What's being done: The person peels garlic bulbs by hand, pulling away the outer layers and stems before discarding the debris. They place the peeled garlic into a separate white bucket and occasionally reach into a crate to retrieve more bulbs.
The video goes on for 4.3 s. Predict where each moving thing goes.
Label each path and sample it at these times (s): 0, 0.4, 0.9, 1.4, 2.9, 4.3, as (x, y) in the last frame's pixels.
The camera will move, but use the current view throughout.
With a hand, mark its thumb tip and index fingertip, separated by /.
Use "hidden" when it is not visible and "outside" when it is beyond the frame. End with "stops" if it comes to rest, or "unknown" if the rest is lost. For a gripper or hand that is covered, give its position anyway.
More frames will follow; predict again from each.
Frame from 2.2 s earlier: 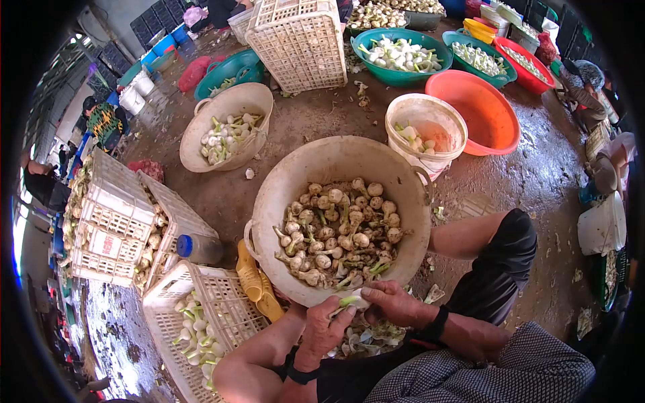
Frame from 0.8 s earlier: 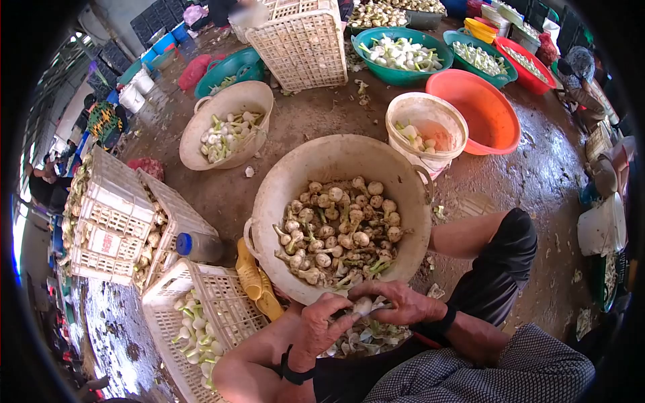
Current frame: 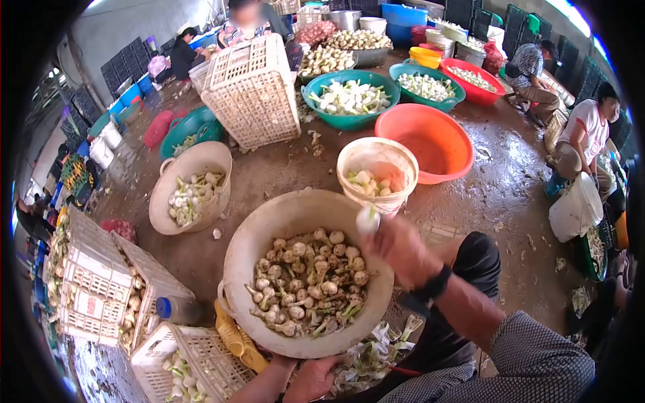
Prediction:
garlic bulb with green stem: hidden hidden hidden (310, 311) (310, 344) (316, 346)
left hand: (337, 371)/(340, 361) (343, 378)/(340, 374) (338, 369)/(340, 358) (313, 348)/(295, 333) (321, 358)/(300, 335) (325, 362)/(308, 336)
right hand: (379, 218)/(364, 224) (341, 279)/(340, 284) (327, 282)/(336, 278) (315, 301)/(314, 305) (327, 337)/(327, 339) (340, 344)/(342, 343)

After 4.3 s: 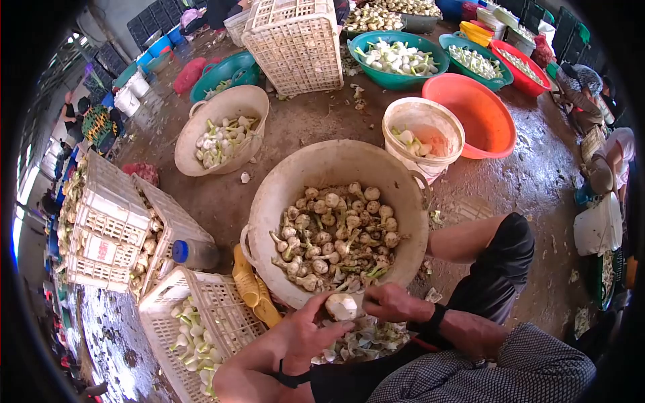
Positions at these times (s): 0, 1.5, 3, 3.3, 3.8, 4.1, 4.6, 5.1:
garlic bulb with green stem: (343, 306) (346, 307) (326, 306) (328, 307) (335, 304) (333, 306) (336, 311) (338, 310)
left hand: (352, 325)/(337, 294) (351, 320)/(342, 294) (313, 315)/(324, 290) (326, 311)/(329, 294) (333, 309)/(328, 285) (331, 312)/(327, 286) (338, 310)/(335, 299) (339, 314)/(339, 303)
right hand: (366, 307)/(367, 306) (363, 308)/(359, 307) (363, 321)/(363, 324) (354, 320)/(352, 314) (357, 299)/(357, 300) (358, 301)/(356, 302) (356, 301)/(352, 300) (354, 307)/(354, 300)

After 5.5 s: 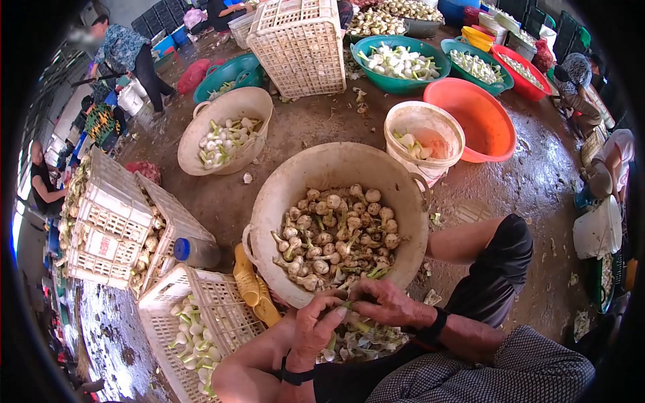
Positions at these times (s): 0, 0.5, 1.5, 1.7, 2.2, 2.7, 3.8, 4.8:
garlic bulb with green stem: (341, 310) (342, 312) (334, 304) (338, 304) (348, 309) (323, 339) (341, 300) (333, 312)
left hand: (342, 312)/(343, 306) (342, 311)/(343, 303) (313, 302)/(313, 297) (327, 303)/(326, 298) (327, 303)/(327, 297) (294, 317)/(295, 310) (344, 305)/(338, 290) (284, 290)/(288, 283)
right hand: (357, 307)/(356, 299) (352, 311)/(352, 303) (350, 316)/(348, 308) (343, 310)/(344, 296) (364, 285)/(357, 286) (385, 263)/(378, 270) (358, 299)/(356, 294) (352, 326)/(350, 320)

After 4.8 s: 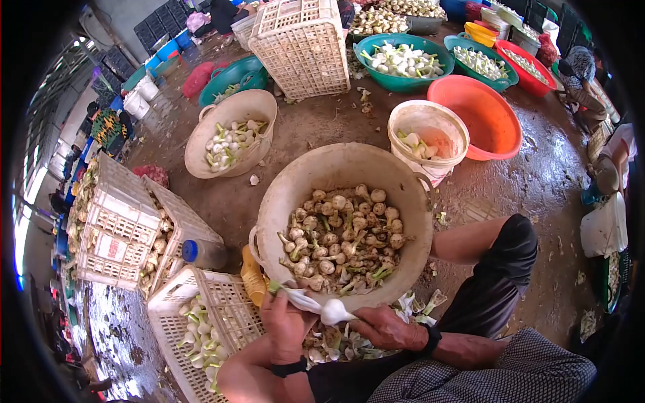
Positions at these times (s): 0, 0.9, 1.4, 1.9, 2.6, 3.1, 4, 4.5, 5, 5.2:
large garlic bulb with stem: hidden hidden hidden hidden hidden (310, 301) (330, 299) stops
left hand: (287, 290)/(291, 284) (338, 324)/(327, 294) (183, 370)/(184, 326) (223, 342)/(243, 310) (233, 321)/(252, 298) (308, 307)/(291, 289) (340, 315)/(322, 288) (343, 311)/(322, 286) (343, 307)/(322, 285) (346, 306)/(323, 287)
right hand: (353, 326)/(352, 320) (361, 314)/(351, 302) (368, 315)/(360, 314) (355, 302)/(353, 298) (315, 290)/(308, 278) (320, 288)/(317, 293) (348, 299)/(347, 306) (348, 302)/(347, 303) stops

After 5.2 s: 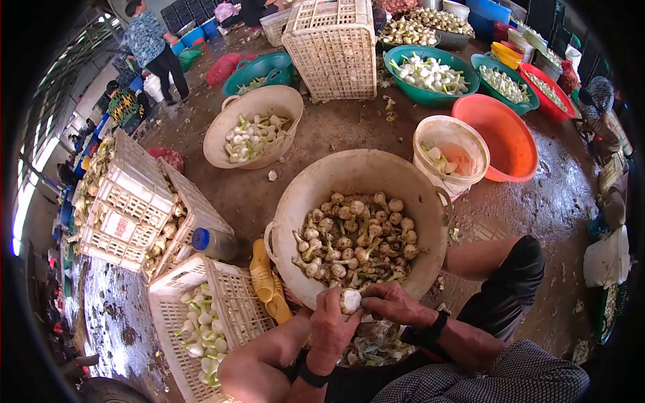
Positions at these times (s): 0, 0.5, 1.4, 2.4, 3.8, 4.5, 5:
large garlic bulb with stem: (350, 300) (343, 302) (335, 306) (346, 306) (353, 306) (351, 305) (331, 316)
left hand: (360, 311)/(341, 290) (356, 317)/(340, 292) (329, 315)/(330, 290) (348, 309)/(346, 288) (358, 322)/(353, 290) (353, 316)/(351, 294) (321, 325)/(332, 296)
right hand: (365, 302)/(361, 303) (366, 320)/(363, 320) (367, 314)/(365, 318) (364, 296)/(368, 293) (368, 314)/(370, 327) (368, 312)/(369, 322) (379, 294)/(376, 302)

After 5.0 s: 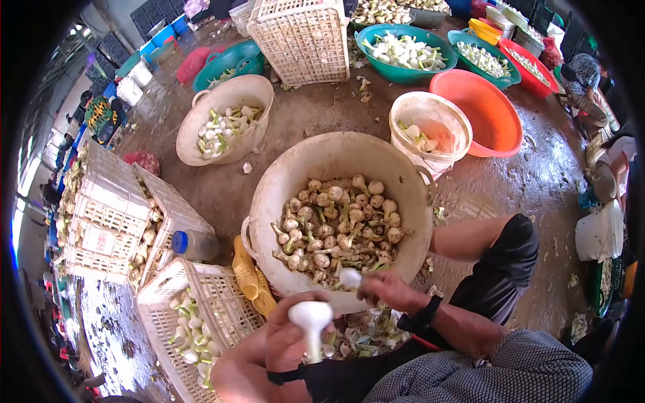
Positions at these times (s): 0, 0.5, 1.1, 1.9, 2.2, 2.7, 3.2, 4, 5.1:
left hand: (300, 327)/(309, 295) (180, 376)/(171, 325) (213, 332)/(235, 299) (352, 322)/(345, 291) (348, 319)/(340, 291) stops
right hand: (364, 285)/(361, 294) (345, 318)/(345, 316) (339, 289)/(339, 287) (360, 281)/(350, 284) (360, 289)/(357, 297) (356, 306)/(356, 309) (360, 304)/(356, 305) (357, 301)/(353, 303) (360, 306)/(359, 311)

